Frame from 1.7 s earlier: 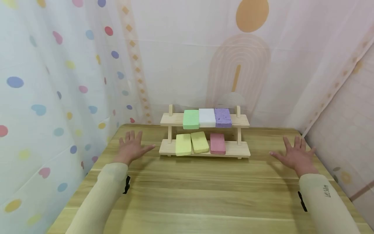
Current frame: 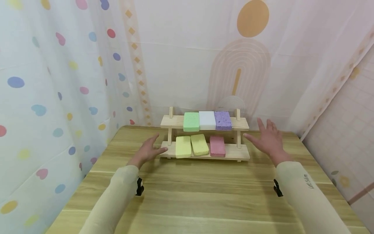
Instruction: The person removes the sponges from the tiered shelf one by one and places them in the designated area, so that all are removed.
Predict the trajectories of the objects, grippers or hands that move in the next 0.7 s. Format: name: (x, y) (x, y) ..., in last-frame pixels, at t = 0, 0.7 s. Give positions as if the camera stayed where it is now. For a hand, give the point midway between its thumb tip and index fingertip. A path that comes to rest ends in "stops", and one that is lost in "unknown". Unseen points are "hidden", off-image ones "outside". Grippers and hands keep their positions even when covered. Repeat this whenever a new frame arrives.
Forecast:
right hand: (242, 126) (229, 119)

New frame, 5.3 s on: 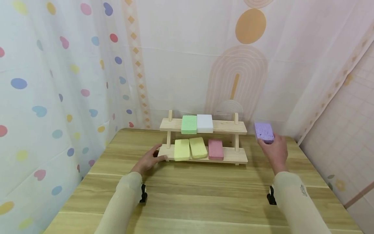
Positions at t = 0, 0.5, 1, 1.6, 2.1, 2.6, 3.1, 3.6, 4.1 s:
purple sponge: (264, 132) (261, 144) (259, 151) (258, 153) stops
right hand: (256, 136) (253, 147) (253, 154) (251, 157) (252, 157) (255, 153) (255, 144) (245, 130) (222, 123)

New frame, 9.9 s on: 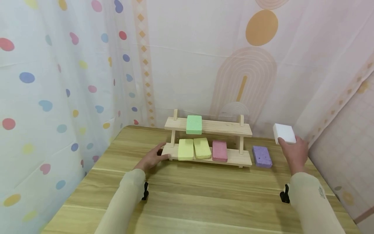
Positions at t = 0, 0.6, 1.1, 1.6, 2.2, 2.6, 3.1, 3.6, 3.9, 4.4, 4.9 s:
white sponge: (285, 134) (285, 146) (284, 153) (281, 158) (280, 158) (278, 160) stops
right hand: (276, 138) (276, 151) (276, 156) (274, 161) (274, 161) (278, 154) (271, 141) (255, 128) (248, 125) (233, 122) (214, 121)

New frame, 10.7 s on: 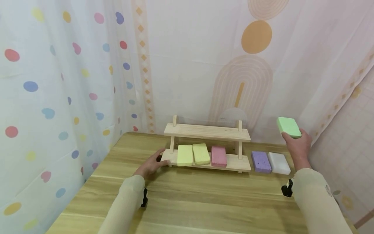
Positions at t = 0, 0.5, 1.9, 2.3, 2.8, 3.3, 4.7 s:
green sponge: (289, 127) (298, 138) (301, 161) (299, 164) stops
right hand: (282, 130) (291, 140) (293, 163) (292, 166) (294, 167) (292, 163) (264, 153)

